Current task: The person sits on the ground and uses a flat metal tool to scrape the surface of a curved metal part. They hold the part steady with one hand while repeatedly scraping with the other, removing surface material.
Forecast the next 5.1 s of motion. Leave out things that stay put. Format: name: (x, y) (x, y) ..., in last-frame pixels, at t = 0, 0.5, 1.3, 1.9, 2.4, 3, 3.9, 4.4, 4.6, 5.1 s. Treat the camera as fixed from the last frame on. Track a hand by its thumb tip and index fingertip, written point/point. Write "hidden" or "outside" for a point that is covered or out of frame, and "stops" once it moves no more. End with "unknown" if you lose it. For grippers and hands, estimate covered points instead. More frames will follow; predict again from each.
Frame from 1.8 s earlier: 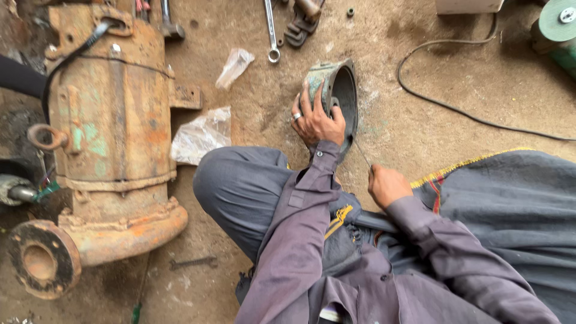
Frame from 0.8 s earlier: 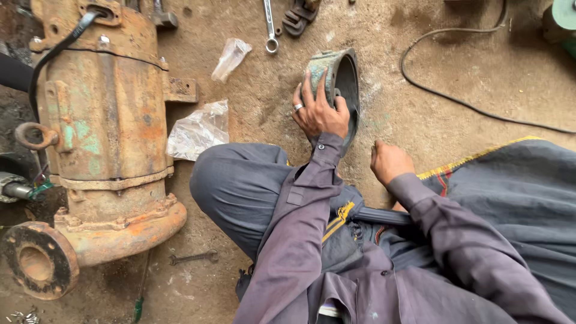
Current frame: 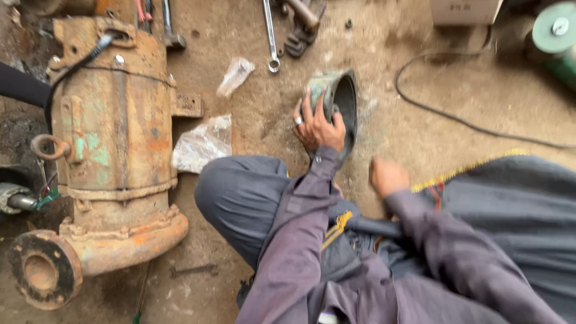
flat metal scraper blade: (365, 151) (361, 161) (379, 120) (371, 163) (359, 170) (355, 176) (355, 175) (356, 154) (360, 163) (358, 176)
left hand: (335, 113)/(325, 84) (339, 104)/(330, 76) (314, 118)/(285, 76) (353, 120)/(342, 89) (348, 118)/(341, 95) (345, 121)/(340, 98) (347, 120)/(341, 97) (347, 120)/(341, 98) (347, 119)/(341, 97) (350, 117)/(342, 92)
right hand: (369, 164)/(373, 165) (362, 166)/(363, 162) (384, 139)/(386, 140) (381, 178)/(382, 175) (370, 184)/(368, 179) (362, 184)/(360, 181) (361, 185)/(362, 183) (364, 179)/(365, 179) (362, 176)/(364, 178) (362, 181)/(363, 180)

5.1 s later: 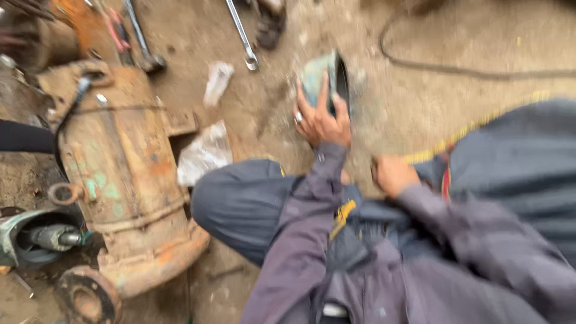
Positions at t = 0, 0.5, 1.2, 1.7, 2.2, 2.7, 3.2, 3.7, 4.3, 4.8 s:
blue-green metal pump end cover: (326, 88) (327, 85) (326, 84) (326, 86) (327, 86) (327, 84) (327, 82) (329, 97) (321, 102) (319, 97)
flat metal scraper blade: (365, 152) (362, 134) (365, 153) (368, 142) (367, 140) (370, 155) (357, 145) (378, 106) (377, 117) (375, 134)
left hand: (338, 96)/(324, 73) (337, 98)/(326, 75) (338, 97)/(327, 74) (340, 93)/(328, 71) (342, 94)/(330, 71) (343, 94)/(330, 71) (341, 86)/(328, 62) (355, 134)/(298, 111) (335, 118)/(281, 93) (328, 110)/(288, 81)
right hand: (371, 157)/(372, 155) (373, 155)/(375, 155) (373, 158)/(374, 159) (377, 154)/(374, 156) (377, 159)/(381, 160) (372, 159)/(372, 153) (361, 152)/(359, 149) (384, 125)/(386, 124) (383, 131)/(386, 131) (389, 154)/(392, 151)

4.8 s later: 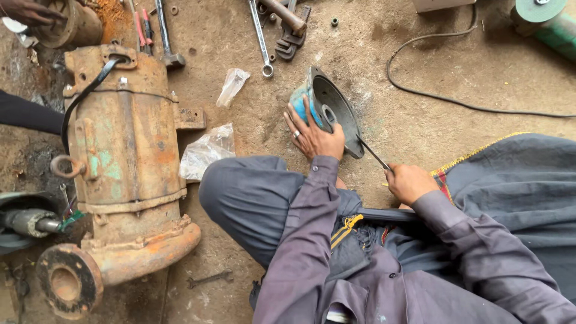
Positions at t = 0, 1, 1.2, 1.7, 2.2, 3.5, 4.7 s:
flat metal scraper blade: (373, 153) (371, 162) (368, 162) (366, 157) (371, 166) (372, 174) (370, 172)
left hand: (334, 124)/(300, 91) (317, 121)/(309, 93) (324, 134)/(315, 105) (335, 124)/(324, 108) stops
right hand: (386, 172)/(388, 170) (381, 184)/(381, 172) (380, 185)/(380, 174) (377, 176)/(377, 169) (382, 180)/(382, 178) (381, 184)/(380, 179) (385, 182)/(385, 181)

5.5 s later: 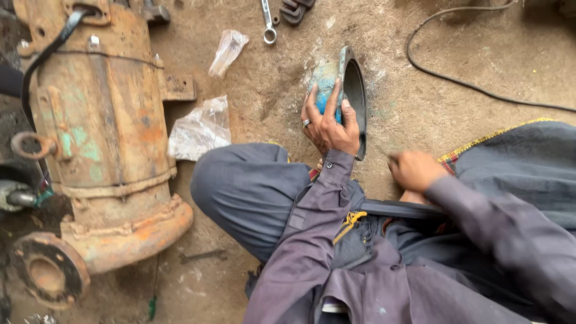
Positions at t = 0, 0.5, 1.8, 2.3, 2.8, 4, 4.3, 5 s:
flat metal scraper blade: (383, 151) (377, 137) (387, 147) (380, 142) (376, 131) (377, 140) (376, 138) (384, 154)
right hand: (389, 162)/(391, 161) (390, 160)/(391, 153) (402, 172)/(402, 157) (398, 162)/(398, 157) (389, 154)/(391, 150) (394, 164)/(394, 162) (391, 160)/(392, 160) (385, 154)/(386, 148)

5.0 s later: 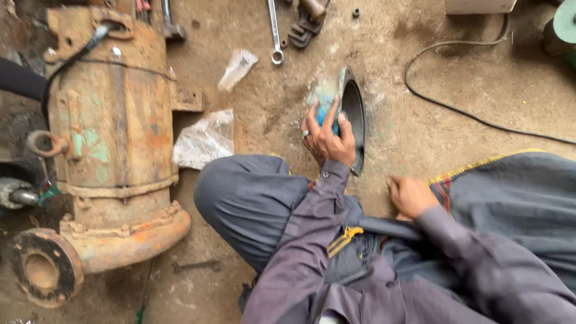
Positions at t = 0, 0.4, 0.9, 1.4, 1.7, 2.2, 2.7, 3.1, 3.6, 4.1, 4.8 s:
flat metal scraper blade: (382, 174) (382, 155) (381, 152) (381, 151) (381, 151) (378, 152) (379, 154) (381, 154) (392, 153) (399, 152) (388, 165)
left hand: (342, 116)/(336, 97) (341, 114)/(334, 95) (340, 109)/(335, 92) (340, 109)/(334, 92) (339, 109)/(334, 91) (333, 111)/(329, 93) (334, 108)/(307, 92) (335, 107)/(310, 90) (339, 101)/(309, 84) (341, 102)/(321, 84) (342, 109)/(323, 88)
right hand: (382, 174)/(384, 168) (383, 162)/(384, 161) (384, 157)/(386, 152) (383, 158)/(385, 151) (382, 158)/(385, 153) (378, 158)/(380, 154) (377, 158)/(381, 159) (377, 157)/(382, 158) (380, 158)/(388, 148) (391, 155)/(396, 148) (394, 172)/(396, 171)

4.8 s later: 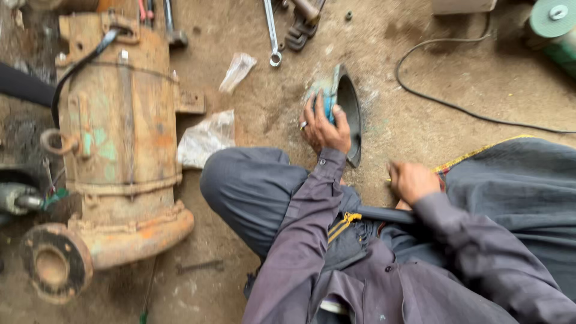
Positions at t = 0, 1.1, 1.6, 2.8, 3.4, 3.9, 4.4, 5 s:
flat metal scraper blade: (385, 160) (378, 149) (370, 152) (361, 131) (353, 118) (353, 142) (355, 158) (365, 160)
left hand: (338, 104)/(320, 86) (337, 103)/(321, 85) (337, 105)/(321, 88) (332, 103)/(317, 86) (327, 98)/(307, 80) (327, 103)/(307, 84) (326, 109)/(307, 90) (324, 108)/(305, 91)
right hand: (390, 167)/(393, 166) (396, 175)/(394, 161) (391, 182)/(389, 167) (378, 156)/(373, 140) (372, 141)/(366, 125) (370, 162)/(363, 154) (375, 172)/(364, 159) (377, 182)/(377, 170)

